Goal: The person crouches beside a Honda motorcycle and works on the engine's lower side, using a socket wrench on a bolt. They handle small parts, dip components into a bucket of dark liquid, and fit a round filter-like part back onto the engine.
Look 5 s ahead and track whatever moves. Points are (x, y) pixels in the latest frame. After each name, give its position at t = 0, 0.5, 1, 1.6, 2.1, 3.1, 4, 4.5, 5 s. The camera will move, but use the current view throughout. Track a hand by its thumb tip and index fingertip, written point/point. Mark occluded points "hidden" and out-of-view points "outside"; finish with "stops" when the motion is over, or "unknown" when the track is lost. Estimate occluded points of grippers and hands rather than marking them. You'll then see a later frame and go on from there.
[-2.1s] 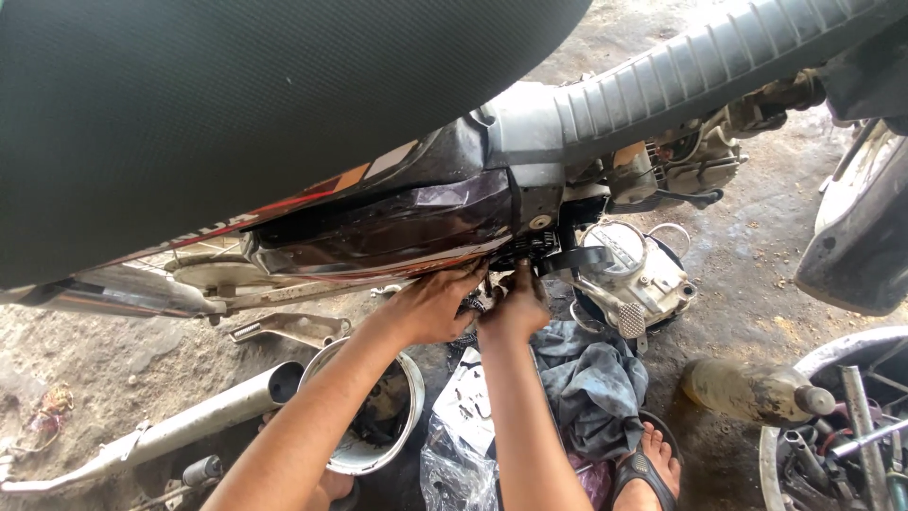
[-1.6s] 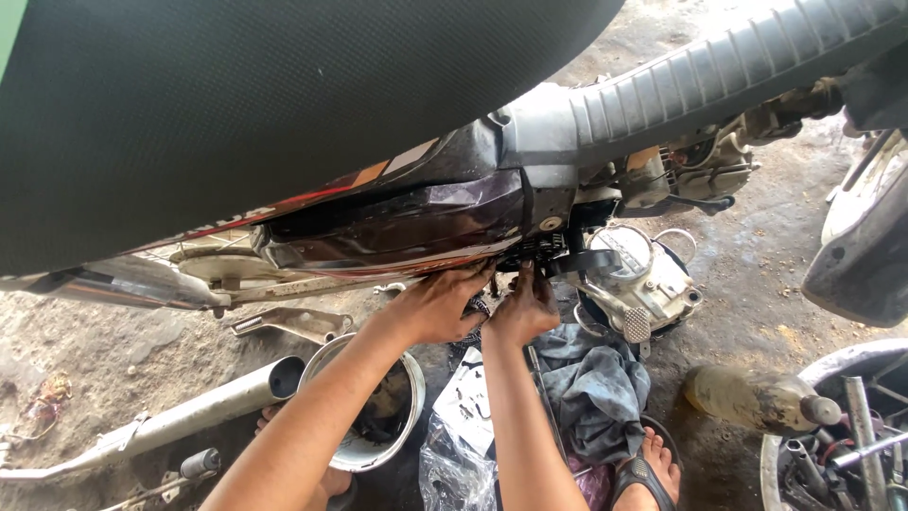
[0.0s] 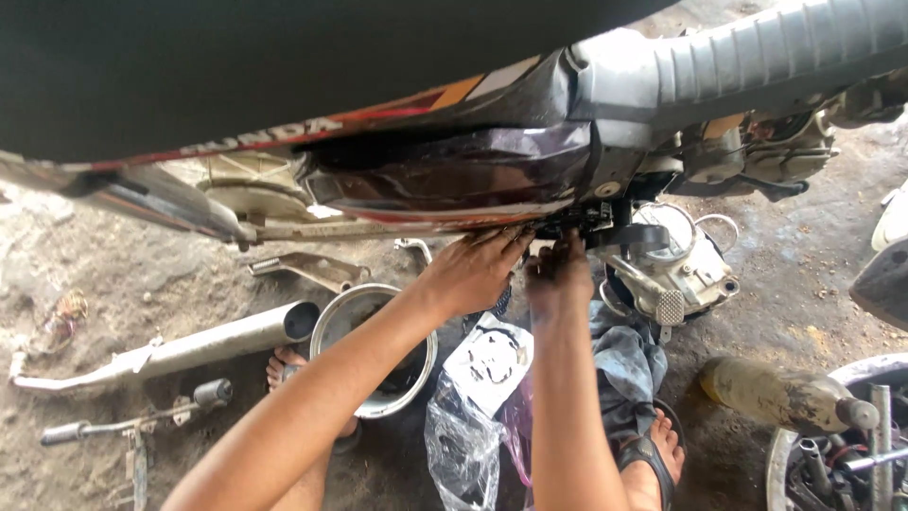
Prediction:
round metal clutch shoe assembly: hidden hidden (458, 408) (452, 404) (481, 365) (469, 333) (501, 339) (507, 321) (515, 330)
left hand: (509, 276)/(527, 229) (457, 451)/(467, 434) (424, 424)/(447, 401) (405, 432)/(428, 407) (442, 453)/(447, 414) (443, 380)/(487, 273) (504, 392)/(516, 319) (492, 378)/(490, 286) (497, 388)/(496, 287)
right hand: (579, 238)/(572, 234) (485, 314)/(484, 315) (469, 421)/(461, 412) (455, 428)/(459, 409) (487, 372)/(483, 359) (498, 352)/(503, 313) (516, 332)/(504, 304) (551, 324)/(539, 293) (571, 344)/(526, 290)

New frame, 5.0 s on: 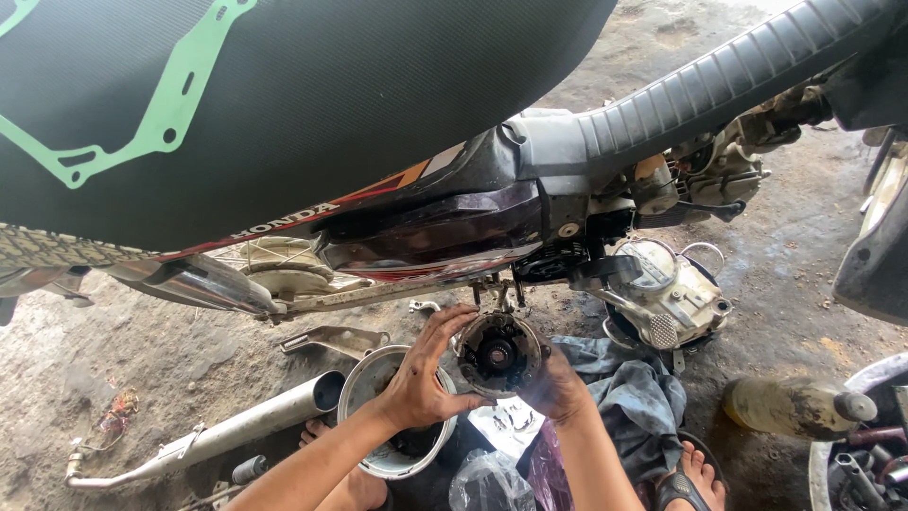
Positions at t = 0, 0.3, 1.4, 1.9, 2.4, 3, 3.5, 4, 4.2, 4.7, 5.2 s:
round metal clutch shoe assembly: (498, 353) (502, 357) (526, 366) (526, 367) (525, 363) (597, 326) (620, 309) (631, 318) (620, 315) (614, 311) (610, 299)
left hand: (486, 405)/(472, 315) (493, 412)/(480, 318) (513, 412)/(509, 324) (513, 412)/(508, 324) (518, 416)/(505, 318) (503, 352)/(494, 337) (525, 348)/(529, 326) (546, 343)/(553, 303) (554, 336)/(566, 285) (553, 314)/(576, 274) (555, 310)/(577, 278)
right hand: (549, 361)/(509, 322) (553, 367)/(496, 332) (577, 362)/(514, 334) (578, 364)/(509, 335) (577, 364)/(510, 332) (630, 342)/(607, 311) (614, 313)/(647, 303) (598, 311)/(662, 303) (590, 307)/(660, 303) (584, 308)/(649, 304) (578, 298)/(636, 288)

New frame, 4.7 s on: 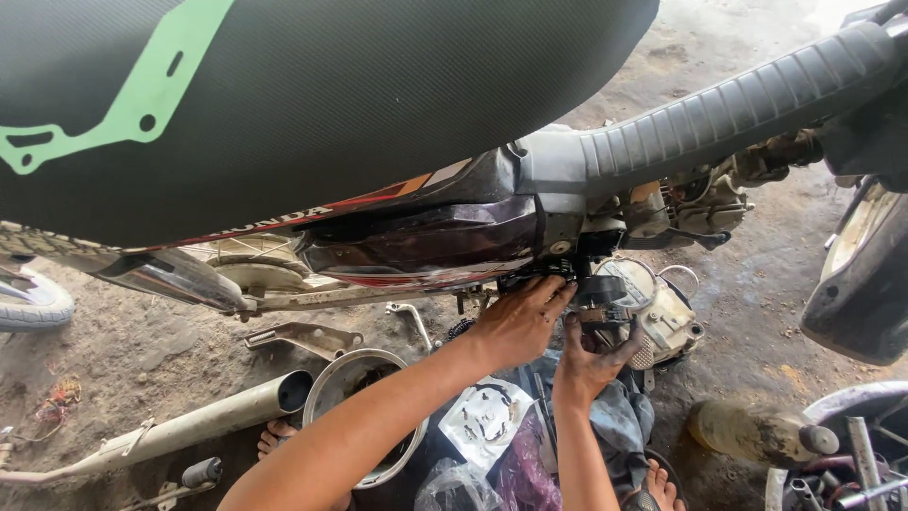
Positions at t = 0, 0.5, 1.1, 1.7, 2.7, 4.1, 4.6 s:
left hand: (544, 323)/(569, 284) (545, 319)/(570, 288) (556, 322)/(570, 291) (578, 308)/(581, 278) (348, 398)/(351, 397) (386, 404)/(391, 401) (391, 384)/(403, 372)
right hand: (573, 318)/(637, 319) (569, 308)/(626, 302) (600, 303)/(599, 300) (615, 311)/(604, 305) (419, 389)/(429, 394) (433, 389)/(446, 387) (431, 395)/(436, 391)

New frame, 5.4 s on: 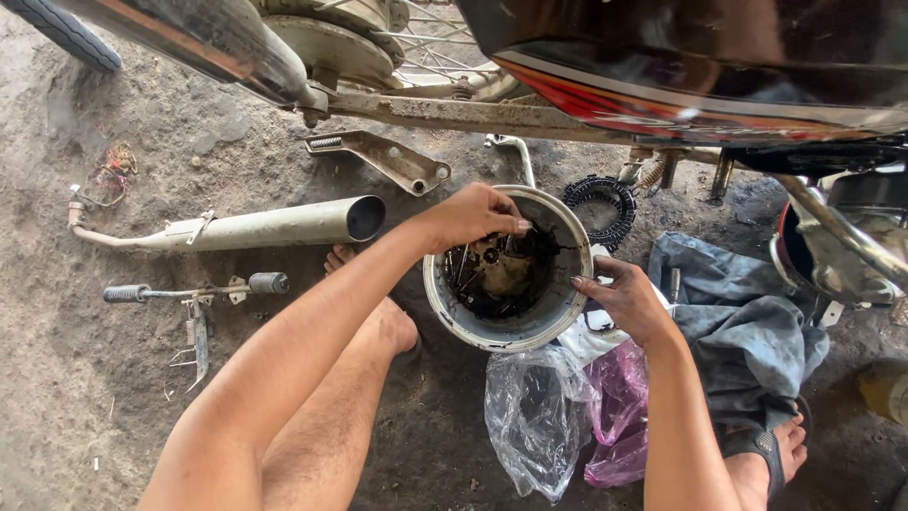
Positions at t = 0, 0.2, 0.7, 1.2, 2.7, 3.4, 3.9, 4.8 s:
round metal bucket: (508, 268) (510, 270) (509, 273) (512, 267) (499, 266) (495, 275) (490, 270) (485, 270)
left hand: (528, 222)/(519, 233) (530, 244)/(518, 240) (516, 246)/(507, 231) (488, 263)/(488, 255) (502, 238)/(497, 232) (475, 247)/(479, 250) (493, 288)/(488, 291) (502, 299)/(493, 301)
right hand: (575, 283)/(572, 273) (575, 284)/(572, 274) (575, 285)/(573, 274) (577, 284)/(575, 271) (562, 283)/(562, 268) (561, 291)/(560, 274) (557, 290)/(557, 273) (550, 291)/(551, 270)

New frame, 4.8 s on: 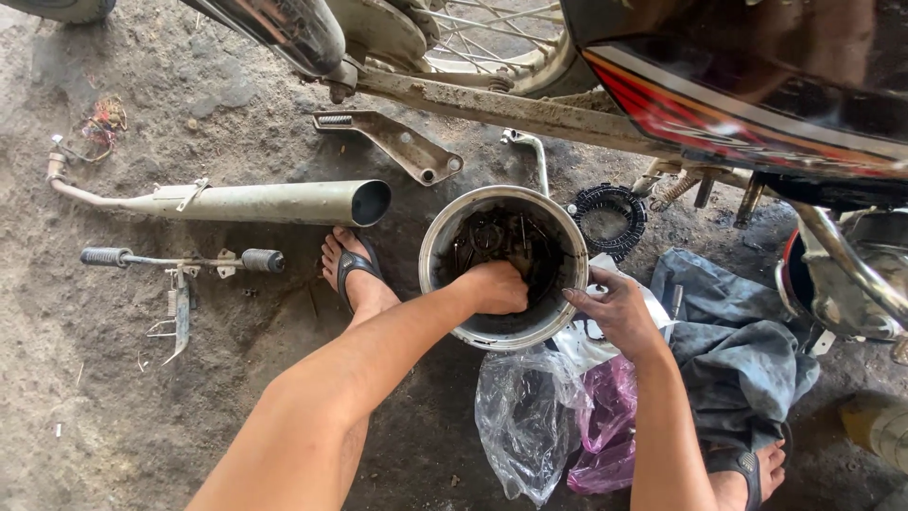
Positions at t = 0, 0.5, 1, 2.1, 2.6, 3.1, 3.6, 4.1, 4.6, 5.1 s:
dirty plastic bottle of yellowish liquid: (875, 427) (875, 427) (875, 427) (875, 427) (875, 427) (875, 427) (875, 427) (875, 427) outside outside
small oily metal parts: hidden hidden hidden hidden hidden hidden hidden (516, 258) (526, 265) (537, 239)
left hand: (512, 300)/(502, 301) (528, 287)/(528, 278) (526, 257)/(524, 245) (533, 260)/(536, 247) (534, 279)/(538, 266) (512, 297)/(511, 276) (545, 265)/(544, 248) (519, 260)/(520, 263) (518, 252)/(542, 253) (547, 231)/(551, 223)
right hand: (567, 294)/(567, 273) (567, 291)/(565, 271) (577, 291)/(574, 274) (581, 293)/(578, 279) (578, 293)/(576, 277) (578, 291)/(575, 277) (575, 291)/(572, 274) (600, 277)/(608, 273) (876, 414)/(875, 402) outside

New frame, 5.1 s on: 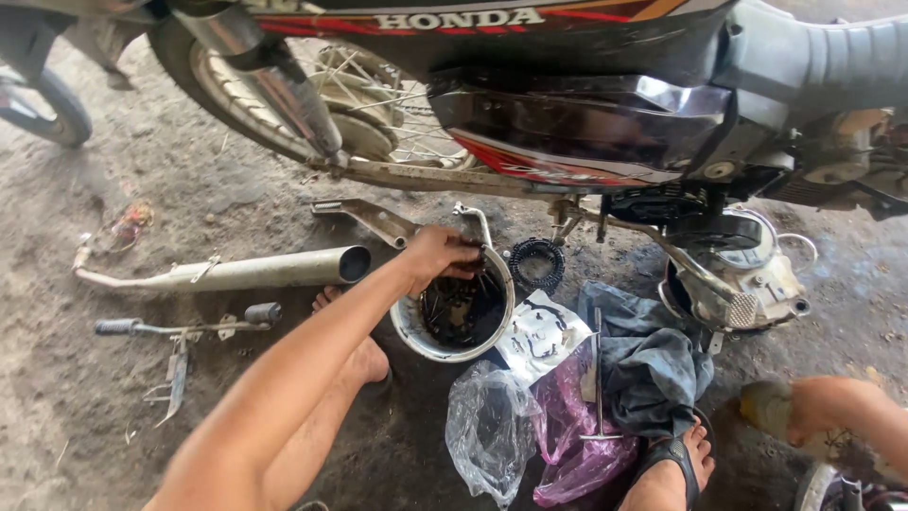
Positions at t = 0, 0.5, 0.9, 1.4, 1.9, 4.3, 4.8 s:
dirty plastic bottle of yellowish liquid: (812, 420) (725, 389) (670, 295) (622, 319) (624, 332) hidden hidden
small oily metal parts: (470, 260) (481, 296) (488, 309) (484, 308) (485, 305) (500, 280) (507, 291)
left hand: (475, 253)/(480, 248) (478, 289)/(481, 282) (486, 299)/(491, 295) (487, 298)/(490, 297) (481, 287)/(488, 293) (493, 283)/(500, 271) (499, 285)/(505, 278)
right hand: (801, 440)/(804, 414) (743, 370)/(696, 395) (635, 328)/(641, 301) (604, 350)/(572, 339) (597, 352)/(572, 343) unknown

